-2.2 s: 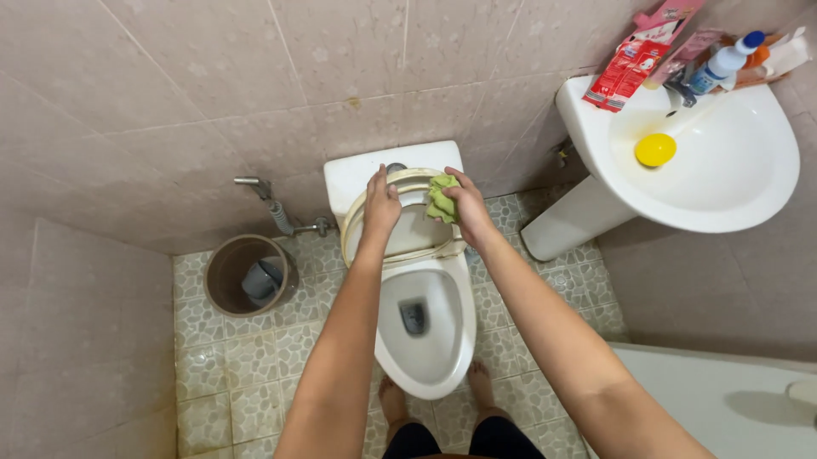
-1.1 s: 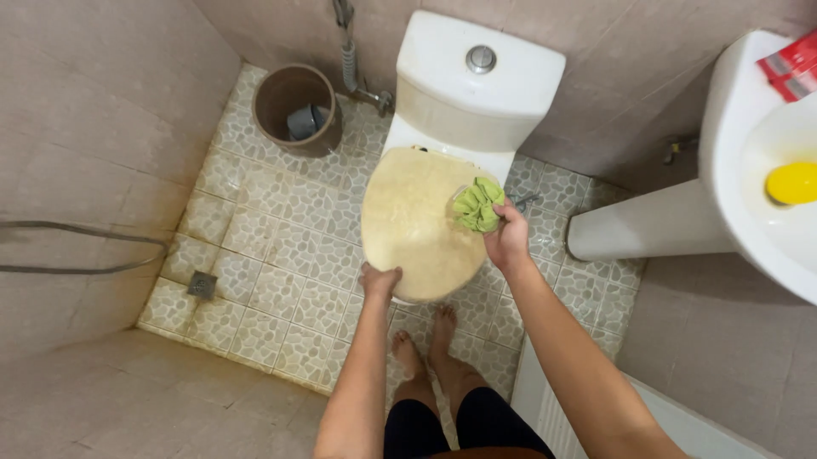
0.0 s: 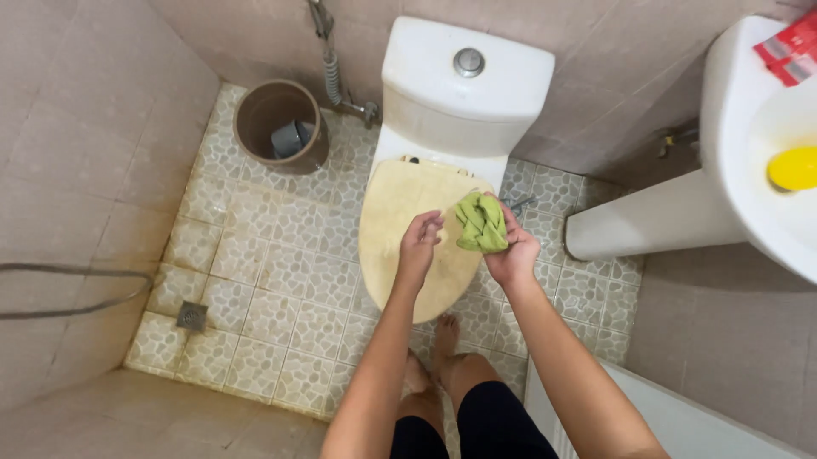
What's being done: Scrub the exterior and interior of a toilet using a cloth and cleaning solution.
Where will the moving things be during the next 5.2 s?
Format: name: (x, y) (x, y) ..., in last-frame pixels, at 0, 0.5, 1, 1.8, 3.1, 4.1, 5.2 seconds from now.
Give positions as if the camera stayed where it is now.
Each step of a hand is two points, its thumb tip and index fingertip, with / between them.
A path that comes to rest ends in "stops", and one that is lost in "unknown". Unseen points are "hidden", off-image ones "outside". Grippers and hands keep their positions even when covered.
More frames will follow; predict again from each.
green cleaning cloth: (481, 223) (509, 118) (512, 64) (488, 70) (500, 65) (381, 43) (434, 126)
left hand: (433, 224)/(435, 213) (477, 135)/(473, 106) (400, 94)/(405, 83) (360, 97)/(365, 87) (353, 106)/(363, 99) (305, 108)/(315, 101) (328, 84)/(339, 75)
right hand: (512, 234)/(490, 194) (527, 114)/(522, 101) (493, 62)/(511, 42) (462, 93)/(465, 68) (483, 79)/(494, 57) (358, 78)/(370, 80) (450, 140)/(429, 127)

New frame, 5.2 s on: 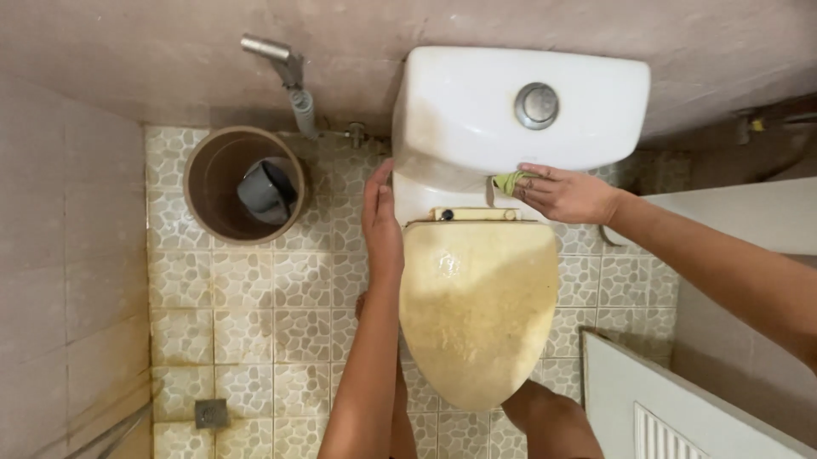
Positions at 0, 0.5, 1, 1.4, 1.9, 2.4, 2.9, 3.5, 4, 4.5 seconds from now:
green cleaning cloth: (513, 184) (468, 107) (567, 104) (599, 120) (566, 171) (537, 181) (565, 163) (537, 180) (549, 186) (567, 177)
left hand: (384, 187)/(391, 164) (433, 141)/(432, 109) (496, 113)/(504, 79) (495, 109)/(503, 74) (493, 110)/(499, 81) (492, 115)/(497, 88) (477, 117)/(486, 93) (493, 113)/(503, 87) (418, 211)/(431, 186) (369, 243)/(379, 225)
right hand: (537, 200)/(508, 187) (469, 154)/(448, 116) (526, 127)/(548, 83) (623, 75)/(602, 82) (583, 119)/(565, 115) (556, 145)/(542, 141) (567, 172)/(554, 163) (567, 172)/(557, 157) (550, 190)/(542, 172) (563, 182)/(561, 168)

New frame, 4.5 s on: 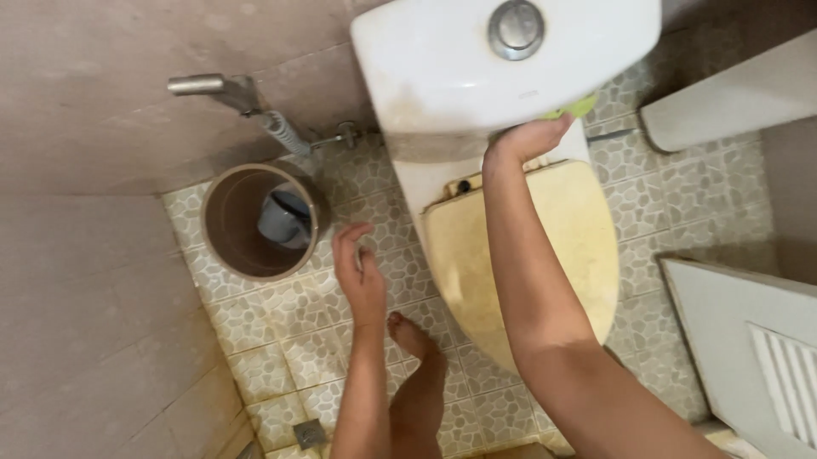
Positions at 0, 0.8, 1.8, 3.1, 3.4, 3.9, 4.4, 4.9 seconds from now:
green cleaning cloth: (574, 108) (446, 126) (469, 134) (407, 182) (425, 193) (423, 205) (489, 182) (419, 217)
left hand: (365, 250)/(369, 228) (359, 270)/(358, 251) (371, 273)/(375, 256) (397, 279)/(402, 257) (389, 283)/(395, 263) (383, 279)/(387, 261) (396, 276)/(402, 256) (420, 264)/(424, 244)
right hand: (570, 116)/(566, 100) (467, 124)/(432, 115) (498, 100)/(477, 88) (425, 196)/(401, 183) (444, 207)/(429, 201) (439, 215)/(432, 214) (519, 185)/(506, 183) (423, 219)/(410, 217)

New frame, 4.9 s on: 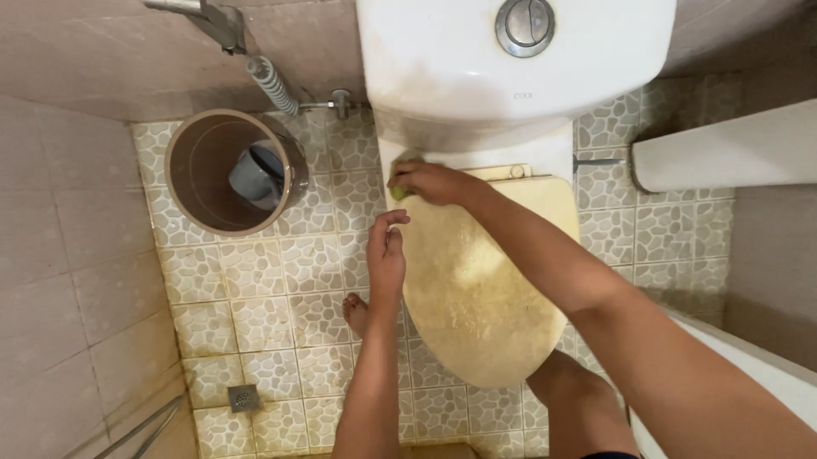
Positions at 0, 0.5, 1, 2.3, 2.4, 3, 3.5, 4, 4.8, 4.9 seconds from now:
green cleaning cloth: (401, 189) (530, 152) (534, 155) (500, 149) (454, 159) (398, 160) (392, 185) (374, 132) (571, 232) (567, 234)
left hand: (394, 231)/(401, 213) (421, 224)/(428, 206) (476, 209)/(486, 193) (433, 225)/(437, 200) (407, 232)/(409, 208) (328, 249)/(329, 227) (324, 250)/(328, 228) (338, 245)/(343, 218) (427, 262)/(439, 243) (432, 273)/(442, 254)
right hand: (405, 191)/(393, 187) (539, 158)/(529, 152) (548, 163)/(528, 143) (509, 160)/(504, 145) (464, 169)/(453, 150) (386, 205)/(389, 202) (403, 175)/(407, 175) (400, 139)/(397, 137) (572, 223)/(578, 213) (575, 224)/(578, 212)

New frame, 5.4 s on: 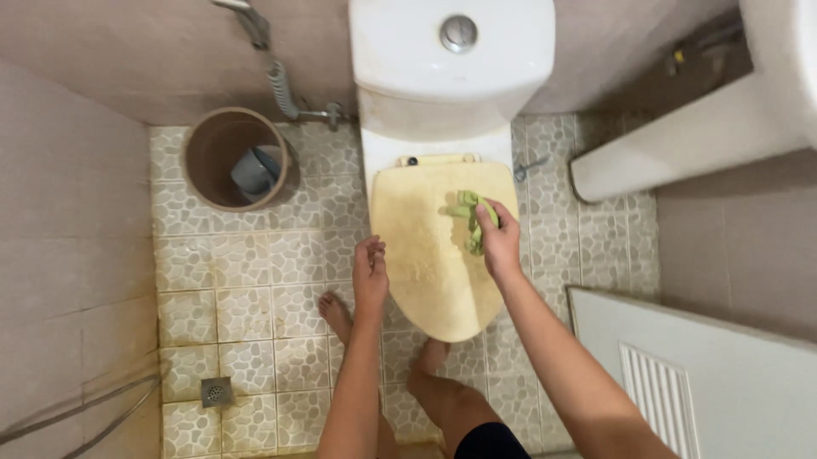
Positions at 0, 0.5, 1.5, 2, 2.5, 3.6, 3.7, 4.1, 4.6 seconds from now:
green cleaning cloth: (474, 219) (391, 224) (353, 166) (367, 150) (415, 189) (527, 355) (525, 353) (497, 344) (460, 310)
metal bidet sprayer: (248, 17) (248, 17) (248, 17) (255, 48) (291, 104) (362, 351) (354, 336) (372, 345) (369, 343)
left hand: (378, 252)/(378, 239) (309, 253)/(303, 239) (267, 118)/(247, 108) (286, 56)/(260, 48) (310, 132)/(299, 112) (357, 353)/(362, 335) (352, 342)/(354, 324) (370, 348)/(377, 328) (364, 343)/(368, 329)
right hand: (478, 207)/(476, 200) (395, 205)/(388, 197) (362, 148)/(359, 139) (381, 134)/(378, 128) (432, 176)/(427, 171) (554, 352)/(546, 345) (550, 353)/(543, 344) (521, 341)/(515, 332) (479, 302)/(474, 294)

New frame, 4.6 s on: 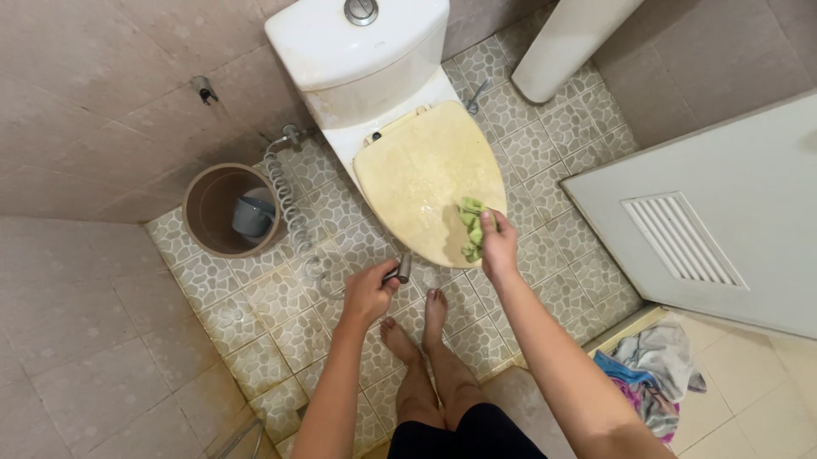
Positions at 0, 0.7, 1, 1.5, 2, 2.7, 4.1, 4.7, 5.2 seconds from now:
green cleaning cloth: (472, 227) (495, 206) (500, 206) (525, 228) (548, 249) (544, 238) (478, 128) (372, 140) hidden
metal bidet sprayer: (401, 270) (444, 229) (466, 210) (490, 206) (500, 209) (505, 196) (362, 222) (358, 224) (375, 235)
left hand: (400, 282)/(398, 269) (438, 249)/(437, 234) (459, 230)/(457, 218) (480, 228)/(480, 220) (488, 229)/(488, 220) (494, 215)/(493, 206) (364, 241)/(357, 230) (363, 237)/(352, 229) (381, 252)/(373, 241)
right hand: (485, 212)/(478, 208) (477, 229)/(492, 202) (484, 227)/(498, 200) (525, 236)/(531, 216) (551, 248)/(558, 237) (548, 236)/(554, 222) (470, 140)/(482, 112) (386, 149)/(368, 127) (435, 256)/(434, 257)

